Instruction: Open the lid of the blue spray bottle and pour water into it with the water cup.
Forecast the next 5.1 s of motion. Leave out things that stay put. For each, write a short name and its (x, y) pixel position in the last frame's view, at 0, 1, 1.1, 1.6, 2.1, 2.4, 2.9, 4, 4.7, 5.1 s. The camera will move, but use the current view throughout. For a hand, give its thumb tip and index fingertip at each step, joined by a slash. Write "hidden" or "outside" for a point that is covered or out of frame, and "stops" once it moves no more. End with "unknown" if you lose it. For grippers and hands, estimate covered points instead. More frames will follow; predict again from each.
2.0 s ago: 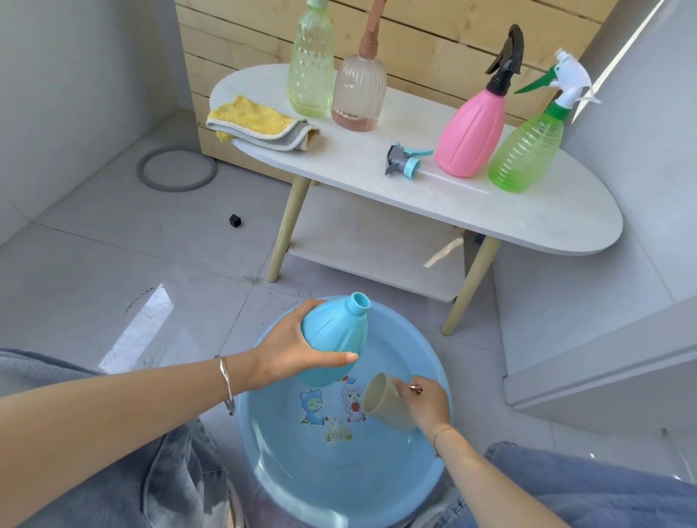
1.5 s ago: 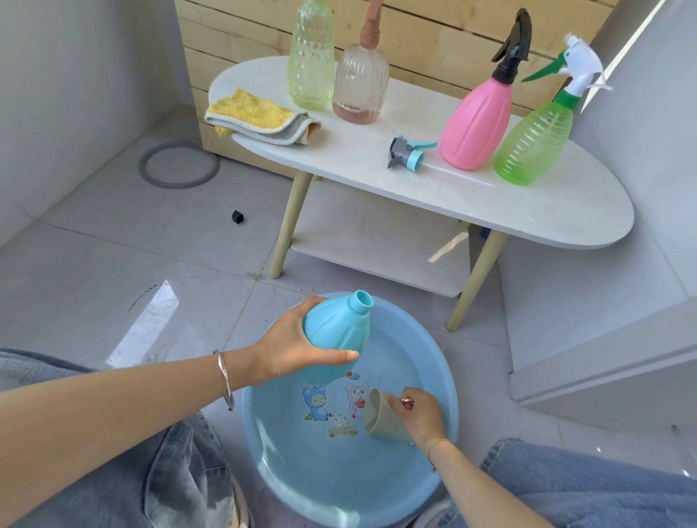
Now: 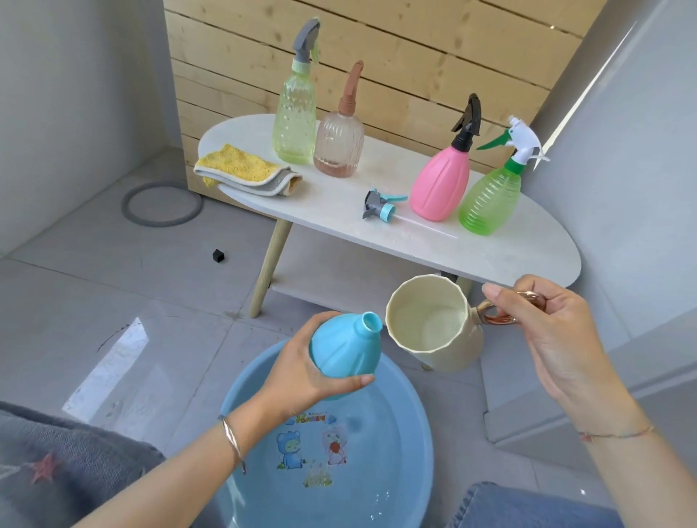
blue spray bottle: (345, 346) (349, 356) (349, 357) (348, 358) (347, 357) (347, 359) (347, 360) (345, 362) (344, 364) (344, 354)
cream cup with metal ring handle: (435, 322) (427, 321) (426, 320) (426, 318) (427, 316) (426, 315) (424, 316) (416, 316) (414, 318) (429, 311)
left hand: (373, 380)/(350, 319) (373, 389)/(350, 327) (375, 389)/(351, 326) (373, 390)/(351, 328) (373, 390)/(350, 328) (372, 390)/(349, 329) (371, 392)/(350, 331) (369, 392)/(346, 333) (370, 394)/(347, 336) (371, 380)/(346, 324)
right hand: (483, 289)/(513, 316) (452, 281)/(484, 305) (452, 280)/(482, 305) (450, 277)/(472, 302) (447, 277)/(474, 302) (444, 279)/(473, 303) (443, 281)/(477, 305) (428, 287)/(460, 309) (423, 290)/(455, 312) (481, 269)/(503, 297)

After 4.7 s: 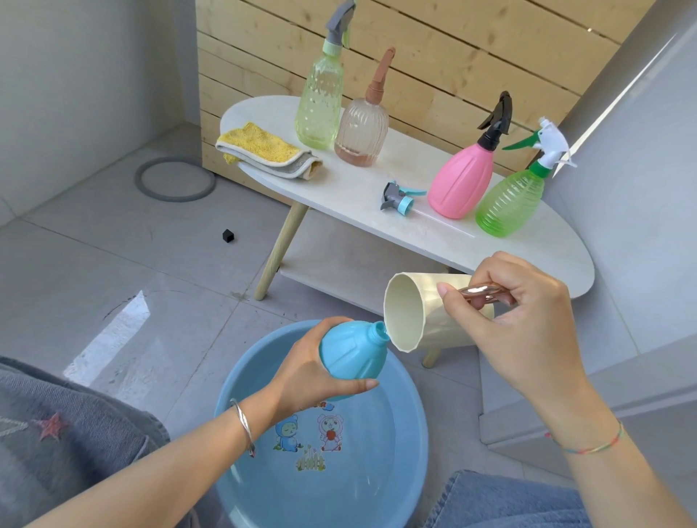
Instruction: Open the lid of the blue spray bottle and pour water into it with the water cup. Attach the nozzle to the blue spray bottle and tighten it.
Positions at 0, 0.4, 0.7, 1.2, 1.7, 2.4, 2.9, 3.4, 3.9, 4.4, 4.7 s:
blue spray bottle: (353, 352) (354, 341) (368, 312) (422, 226) (448, 219) (387, 163) (378, 163) (399, 175) (400, 177) (401, 184) (401, 185)
cream cup with metal ring handle: (431, 311) (445, 306) (484, 276) (531, 237) (515, 245) (529, 224) stops
grey and blue spray nozzle: (397, 199) (397, 199) (397, 199) (397, 199) (397, 199) (397, 199) (414, 164) (537, 7) (453, 72) (424, 120) (431, 122)
left hand: (377, 384)/(357, 325) (379, 370)/(358, 312) (396, 338)/(371, 282) (454, 241)/(429, 196) (479, 229)/(447, 193) (424, 172)/(383, 138) (404, 170)/(374, 142) (427, 181)/(395, 155) (428, 190)/(396, 158) (419, 205)/(396, 161) (418, 208)/(396, 163)
right hand: (445, 283)/(476, 309) (502, 268)/(524, 298) (559, 264)/(574, 289) (594, 242)/(603, 266) (567, 254)/(558, 276) (431, 186)/(432, 179) (408, 172)/(414, 166) (514, 23)/(517, 9) (432, 86)/(439, 76) (412, 141)/(416, 126) (417, 141)/(421, 134)

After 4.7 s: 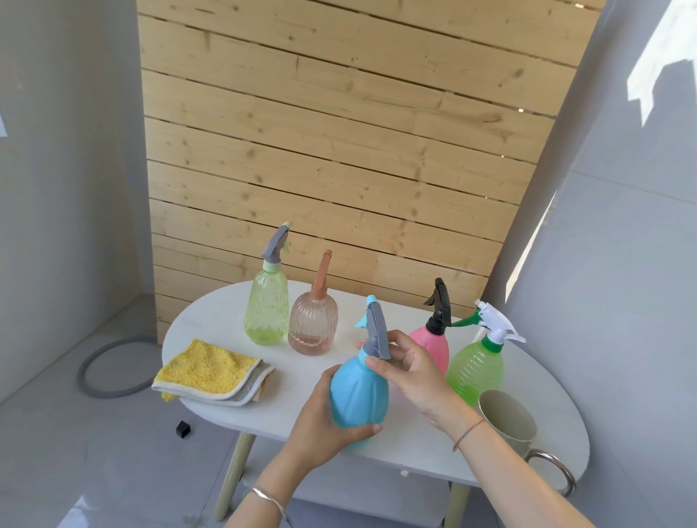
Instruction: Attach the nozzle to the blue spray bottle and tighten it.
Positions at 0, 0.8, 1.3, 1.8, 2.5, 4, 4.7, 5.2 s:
grey and blue spray nozzle: (376, 329) (381, 333) (383, 334) (386, 344) (378, 343) (384, 340) (377, 342) (379, 336)
left hand: (381, 426)/(350, 367) (384, 424)/(348, 365) (384, 424)/(348, 365) (384, 423)/(349, 366) (384, 422)/(347, 364) (384, 422)/(348, 363) (379, 426)/(351, 365) (374, 407)/(354, 359)
right hand: (365, 359)/(368, 347) (355, 356)/(370, 348) (370, 365)/(397, 352) (376, 372)/(393, 334) (363, 342)/(370, 331) (401, 329)/(391, 316) (362, 346)/(369, 320) (381, 358)/(385, 335)

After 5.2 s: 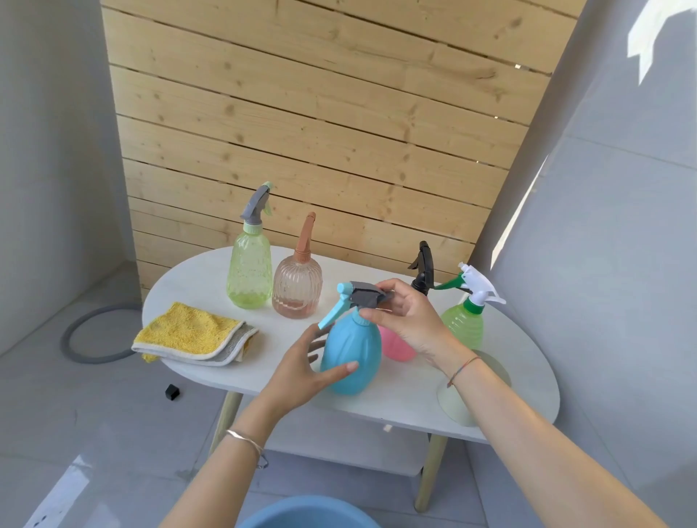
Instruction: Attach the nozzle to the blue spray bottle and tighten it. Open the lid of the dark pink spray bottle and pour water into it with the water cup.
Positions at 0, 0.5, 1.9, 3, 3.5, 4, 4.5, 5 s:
blue spray bottle: (352, 355) (350, 356) (352, 304) (342, 294) (346, 286) stops
grey and blue spray nozzle: (360, 296) (358, 295) (364, 247) (360, 240) stops
dark pink spray bottle: (402, 332) (402, 332) (402, 332) (402, 332) (402, 318) (385, 319) (417, 354) (428, 363)
black spray nozzle: (423, 267) (423, 267) (423, 267) (423, 267) (423, 265) (414, 252) (444, 200) (426, 160)
left hand: (355, 365)/(337, 320) (364, 366)/(344, 324) (324, 279)/(335, 288) (297, 264)/(303, 247) (302, 262)/(304, 252) (402, 345)/(360, 278) (426, 360)/(382, 289) (420, 286)/(384, 243)
right hand: (362, 318)/(367, 296) (350, 315)/(367, 294) (355, 273)/(365, 260) (332, 288)/(357, 259) (393, 298)/(417, 286) (389, 276)/(397, 273) (423, 249)/(409, 234) (444, 207)/(416, 211)

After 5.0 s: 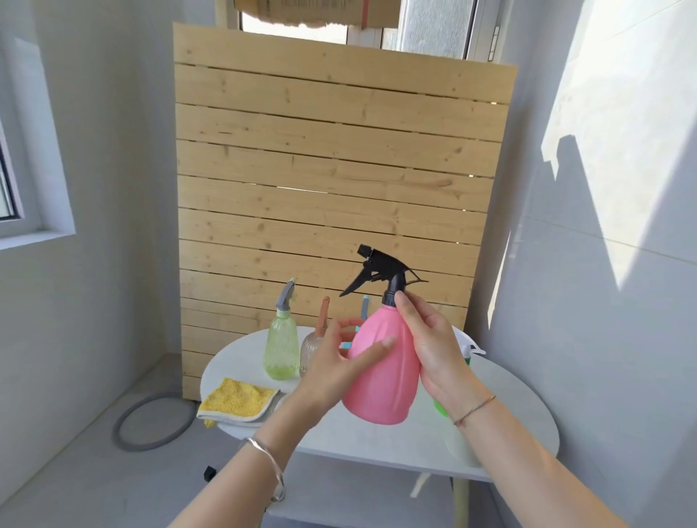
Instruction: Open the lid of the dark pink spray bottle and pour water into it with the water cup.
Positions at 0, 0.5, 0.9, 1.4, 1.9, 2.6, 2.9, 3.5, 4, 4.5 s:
cream cup with metal ring handle: (463, 446) (463, 446) (463, 446) (463, 446) (463, 446) (475, 430) (484, 441) outside outside outside
dark pink spray bottle: (382, 366) (374, 380) (360, 404) (326, 410) (326, 405) (364, 479) (351, 515) outside outside outside
black spray nozzle: (383, 270) (368, 292) (403, 243) (358, 381) (354, 406) stops
left hand: (386, 336)/(370, 315) (387, 350)/(372, 343) (371, 373)/(368, 364) (331, 391)/(322, 376) (331, 386)/(318, 370) (388, 482)/(367, 437) (383, 527)/(357, 475) outside/(326, 500) outside outside
right hand: (397, 292)/(387, 294) (373, 312)/(375, 309) (405, 264)/(404, 264) (365, 385)/(368, 384) (369, 392)/(374, 391) (515, 450)/(508, 459) (527, 449)/(524, 462) outside outside outside

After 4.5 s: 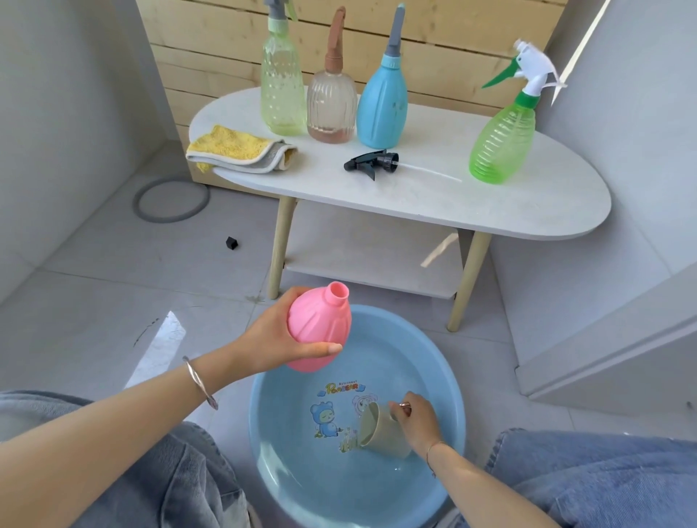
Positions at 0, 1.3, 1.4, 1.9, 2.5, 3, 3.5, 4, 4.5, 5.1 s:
cream cup with metal ring handle: (384, 430) (442, 267) (441, 271) (440, 280) (435, 291) (436, 298) stops
dark pink spray bottle: (319, 327) (336, 295) (339, 299) (350, 308) (348, 315) (349, 323) (350, 328) (350, 330) stops
left hand: (339, 349)/(325, 291) (358, 317)/(336, 263) (367, 324)/(340, 265) (368, 339)/(351, 279) (365, 347)/(348, 287) (366, 355)/(349, 294) (366, 359)/(350, 299) (366, 363)/(349, 302) stops
right hand: (392, 404)/(405, 416) (499, 236)/(537, 264) (498, 236)/(538, 265) (496, 243)/(529, 267) (476, 245)/(517, 267) (468, 248)/(513, 273) (462, 250)/(505, 279) (460, 251)/(500, 278) (457, 252)/(491, 279) (453, 254)/(499, 281)

